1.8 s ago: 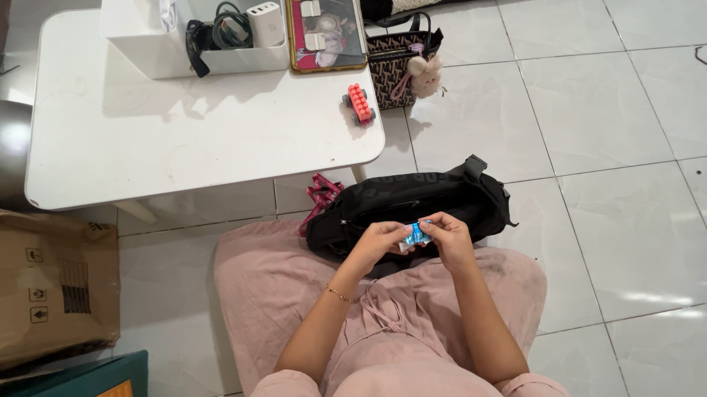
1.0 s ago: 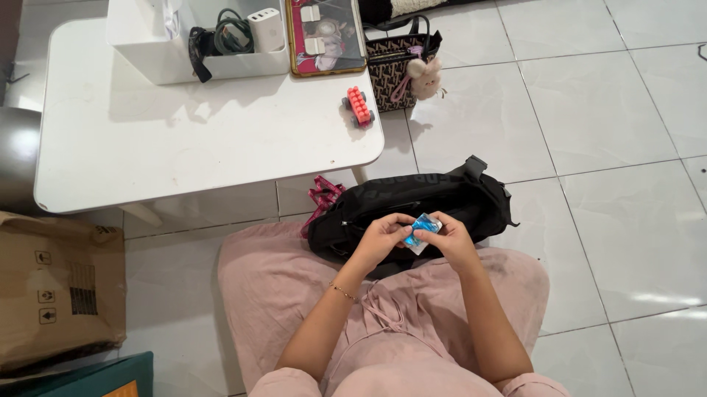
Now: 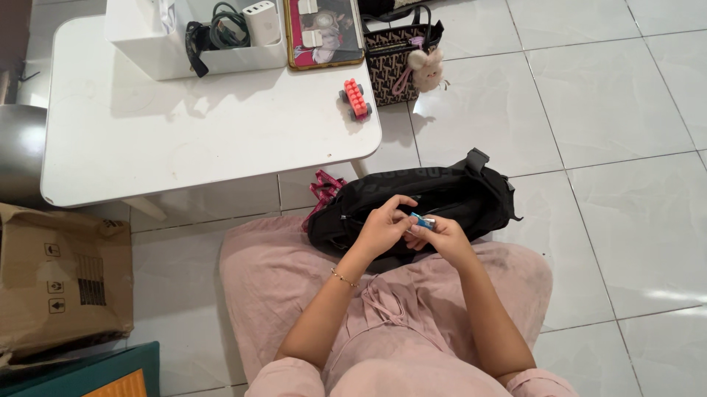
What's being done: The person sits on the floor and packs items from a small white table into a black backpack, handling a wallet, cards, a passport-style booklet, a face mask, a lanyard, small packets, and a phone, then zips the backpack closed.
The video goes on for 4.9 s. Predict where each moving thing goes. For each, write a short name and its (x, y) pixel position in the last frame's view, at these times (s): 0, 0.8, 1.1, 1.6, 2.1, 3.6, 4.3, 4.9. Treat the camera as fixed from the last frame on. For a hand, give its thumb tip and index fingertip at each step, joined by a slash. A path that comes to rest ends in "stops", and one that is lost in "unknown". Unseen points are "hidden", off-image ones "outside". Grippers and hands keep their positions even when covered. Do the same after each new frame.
small blue packet: (422, 222) (464, 207) (460, 228) (454, 227) (407, 234) hidden hidden hidden
packaged purple cable: (167, 13) (167, 13) (167, 13) (167, 13) (167, 13) (167, 13) outside (357, 174)
left hand: (415, 221)/(412, 207) (410, 289)/(415, 287) (399, 255)/(416, 239) (393, 253)/(402, 246) (390, 254)/(403, 224) (262, 97)/(251, 81) outside (329, 169)/(342, 163)
right hand: (415, 227)/(410, 229) (460, 213)/(465, 218) (455, 232)/(462, 232) (450, 231)/(458, 231) (412, 240)/(411, 232) (306, 143)/(305, 135) (309, 141)/(309, 141) (393, 191)/(385, 172)

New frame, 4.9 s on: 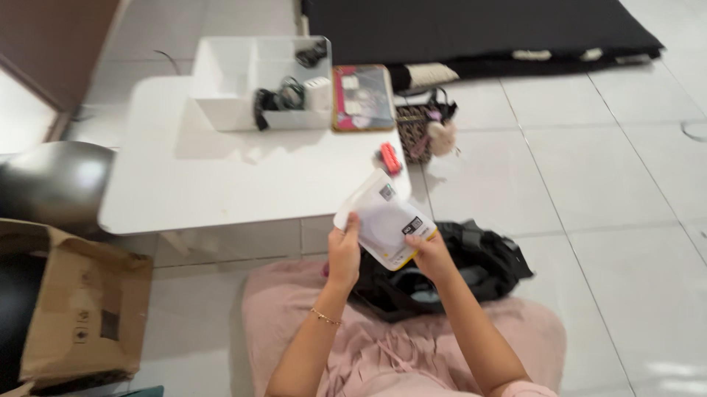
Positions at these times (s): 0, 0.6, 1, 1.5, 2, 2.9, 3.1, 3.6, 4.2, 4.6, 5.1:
packaged purple cable: (384, 219) (417, 245) (429, 250) (425, 257) (440, 256) (465, 204) (470, 202) (465, 200) (435, 224) (436, 219) (415, 245)
black backpack: (433, 272) (433, 272) (433, 272) (433, 272) (433, 272) (433, 272) (428, 254) (426, 253) stops
left hand: (352, 215)/(363, 211) (412, 254)/(407, 241) (413, 259)/(416, 243) (413, 261)/(409, 246) (418, 267)/(414, 244) (402, 257)/(403, 236) (420, 282)/(421, 250) (416, 292)/(408, 258) (411, 289)/(404, 264) (407, 279)/(404, 276) (403, 294)/(394, 291)
right hand: (409, 238)/(401, 220) (442, 288)/(423, 266) (440, 260)/(436, 247) (436, 267)/(433, 256) (449, 265)/(451, 248) (467, 223)/(475, 212) (472, 221)/(482, 210) (468, 221)/(479, 211) (446, 247)/(447, 234) (446, 244)/(448, 230) (434, 268)/(417, 259)

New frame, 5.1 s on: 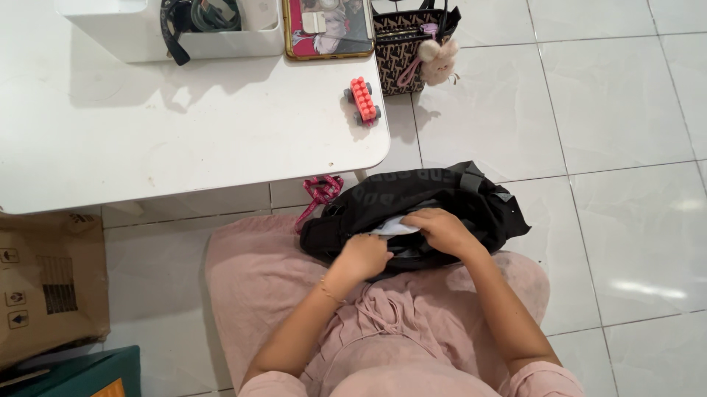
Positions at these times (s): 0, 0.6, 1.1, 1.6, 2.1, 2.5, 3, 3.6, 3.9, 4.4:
packaged purple cable: (398, 225) (373, 223) (403, 225) stops
white USB charger: (260, 12) (260, 12) (260, 12) (260, 12) (274, 5) outside (330, 162) (379, 224) (396, 229) (409, 238)
coiled dark green cable: (215, 13) (215, 13) (215, 13) (215, 13) (262, 79) (299, 131) (343, 193) (439, 218) (436, 224) (431, 239)
black backpack: (412, 219) (412, 220) (413, 237) stops
left hand: (389, 253)/(379, 250) (357, 211)/(376, 187) (359, 214)/(368, 195) (267, 63)/(252, 32) (291, 25)/(264, 11) (281, 2)/outside (321, 149)/(329, 137) (368, 209)/(374, 205) (395, 218)/(399, 212) (414, 223)/(412, 214)
right hand: (424, 230)/(405, 220) (382, 234)/(377, 217) (388, 228)/(386, 217) (333, 178)/(327, 164) (325, 186)/(320, 170) (324, 190)/(318, 175) (391, 188)/(369, 164) (444, 217)/(440, 204) (442, 222)/(434, 211) (433, 224)/(420, 220)

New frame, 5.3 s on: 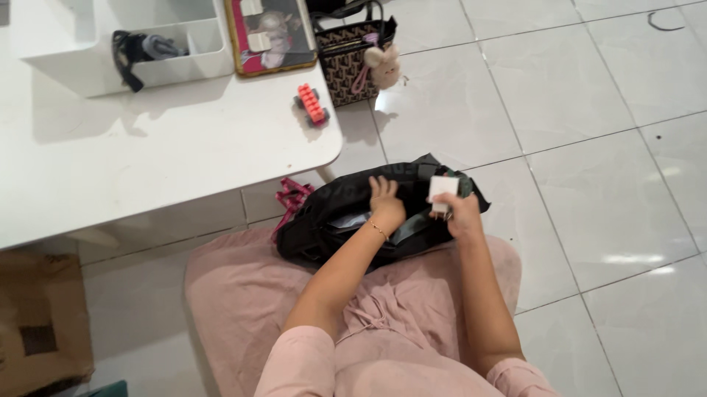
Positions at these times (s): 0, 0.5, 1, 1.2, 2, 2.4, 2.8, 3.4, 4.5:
coiled gray cable: (160, 46) (160, 46) (160, 46) (160, 46) (160, 46) (160, 46) (160, 46) (161, 45) (430, 197)
black backpack: (381, 214) (379, 210) (382, 212) (381, 214) (371, 230) (371, 230) (371, 230) (371, 230) (374, 215)
left hand: (398, 210)/(393, 203) (378, 163)/(398, 154) (380, 164)/(394, 163) (385, 187)/(397, 184) (364, 202)/(370, 196) (206, 132)/(204, 120) (180, 95)/(162, 73) (173, 55)/(157, 39) (381, 236)/(376, 226)
right hand: (438, 196)/(440, 182) (435, 198)/(453, 174) (406, 218)/(388, 199) (420, 215)/(401, 198) (389, 189)/(383, 175) (277, 169)/(269, 157) (271, 156)/(262, 134) (268, 163)/(261, 142) (424, 200)/(430, 190)

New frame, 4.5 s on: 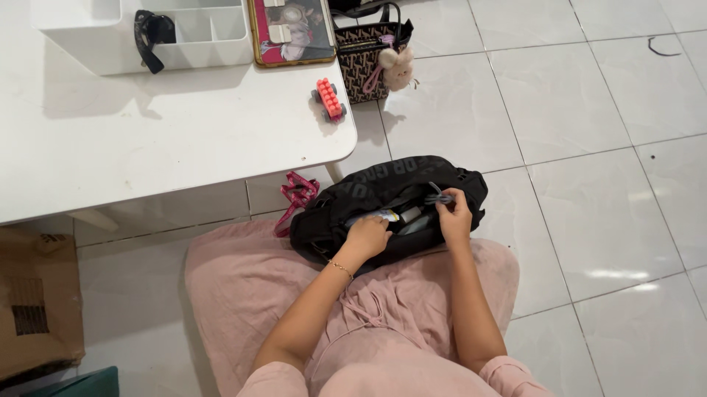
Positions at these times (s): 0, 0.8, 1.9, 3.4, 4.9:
black strap-like item: (154, 41) (154, 41) hidden (463, 213) hidden
left hand: (390, 234)/(385, 225) (375, 207)/(378, 201) (205, 52)/(196, 33) (395, 203)/(405, 193) (409, 214)/(404, 209)
right hand: (436, 201)/(442, 192) (412, 180)/(415, 174) (290, 133)/(286, 129) (462, 198)/(456, 194) (454, 212)/(449, 193)

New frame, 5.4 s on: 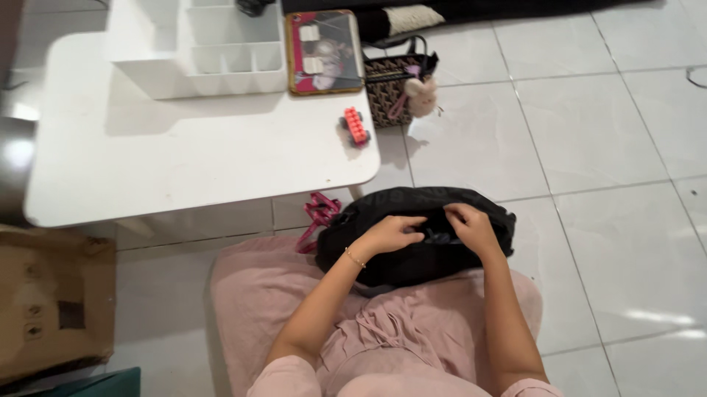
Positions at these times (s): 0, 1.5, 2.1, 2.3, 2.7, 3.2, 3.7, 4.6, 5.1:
red toy block car: (355, 127) (230, 129) (156, 118) stops
tablet in pink patterned case: (324, 52) (324, 52) (324, 52) (324, 52) (324, 52) (344, 61) (341, 62) (446, 222) (433, 226)
left hand: (421, 235)/(424, 217) (252, 131)/(234, 131) (182, 124)/(162, 121) (194, 126)/(157, 118) (310, 104)/(303, 92) (338, 118)/(328, 98) (347, 124)/(339, 109) (422, 223)/(420, 198) (395, 208)/(394, 216)
right hand: (449, 213)/(448, 205) (327, 175)/(331, 136) (336, 180)/(336, 157) (336, 181)/(337, 160) (357, 140)/(358, 131) (374, 77)/(374, 81) (368, 76)/(375, 86) (487, 233)/(494, 212) (449, 243)/(449, 225)

